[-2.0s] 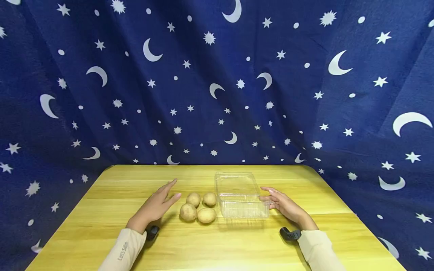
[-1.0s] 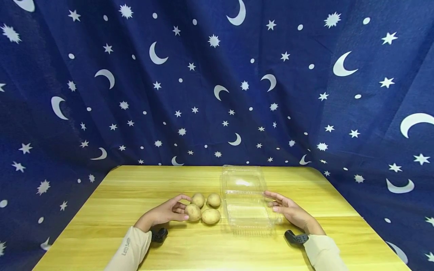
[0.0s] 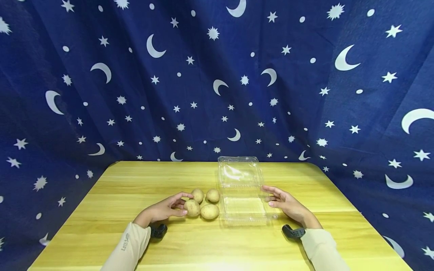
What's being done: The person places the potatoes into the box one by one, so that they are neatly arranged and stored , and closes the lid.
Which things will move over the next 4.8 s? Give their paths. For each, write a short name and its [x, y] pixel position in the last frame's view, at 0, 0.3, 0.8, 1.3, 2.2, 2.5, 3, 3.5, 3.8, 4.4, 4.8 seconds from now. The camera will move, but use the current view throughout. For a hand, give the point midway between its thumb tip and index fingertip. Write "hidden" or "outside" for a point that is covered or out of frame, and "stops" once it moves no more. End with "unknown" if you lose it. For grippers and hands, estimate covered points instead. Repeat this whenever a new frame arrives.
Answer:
yellow potato: [192, 209] [192, 208] [192, 208] [192, 208] [192, 208] [191, 208] [189, 206] [189, 203] [192, 200] [199, 199] [206, 199]
left hand: [195, 208] [195, 207] [195, 208] [195, 208] [195, 209] [195, 209] [193, 207] [193, 204] [195, 201] [202, 200] [209, 201]

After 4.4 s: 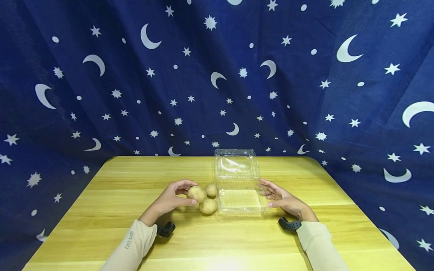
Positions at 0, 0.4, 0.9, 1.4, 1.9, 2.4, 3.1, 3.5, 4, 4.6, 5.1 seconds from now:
yellow potato: [197, 194] [204, 194] [211, 192] [219, 191] [226, 191] [233, 191] [243, 192] [249, 192] [254, 196] [256, 200] [255, 202]
left hand: [200, 196] [207, 196] [214, 194] [222, 194] [230, 193] [237, 193] [248, 194] [255, 195] [261, 198] [262, 203] [262, 205]

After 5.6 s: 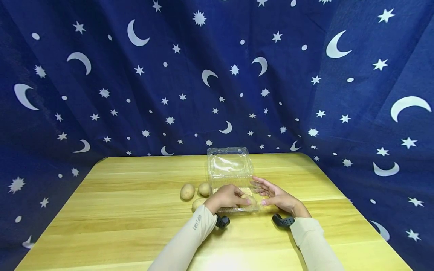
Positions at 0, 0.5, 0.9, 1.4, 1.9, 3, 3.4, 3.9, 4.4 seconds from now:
left hand: [253, 203] [252, 201] [250, 199] [247, 197] [244, 191] [228, 184] [219, 180] [207, 176] [199, 175]

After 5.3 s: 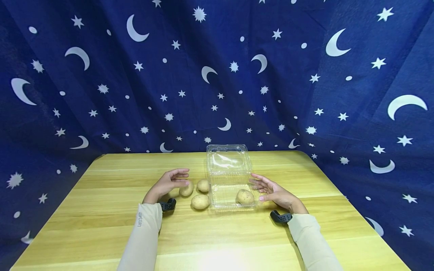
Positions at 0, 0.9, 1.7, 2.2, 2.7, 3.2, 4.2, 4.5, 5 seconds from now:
yellow potato: [186, 189] [187, 188] [187, 188] [185, 185] [186, 182] [191, 180] [202, 182] [207, 183] [214, 185]
left hand: [192, 178] [191, 188] [191, 190] [190, 186] [191, 183] [196, 181] [208, 183] [213, 185] [220, 187]

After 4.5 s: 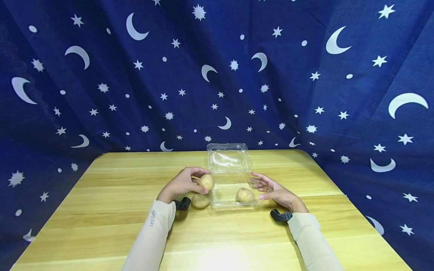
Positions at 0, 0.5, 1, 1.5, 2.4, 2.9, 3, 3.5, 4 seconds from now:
yellow potato: [207, 182] [214, 184] [218, 186] [223, 188] [226, 192] [226, 195] stops
left hand: [213, 183] [220, 186] [224, 188] [230, 191] [234, 194] stops

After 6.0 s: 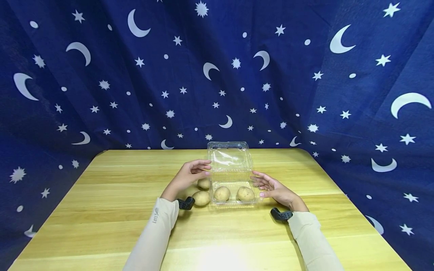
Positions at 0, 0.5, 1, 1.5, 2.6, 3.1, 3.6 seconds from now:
left hand: [214, 169] [208, 170] [207, 175] [209, 180] [207, 182] [205, 180] [203, 178]

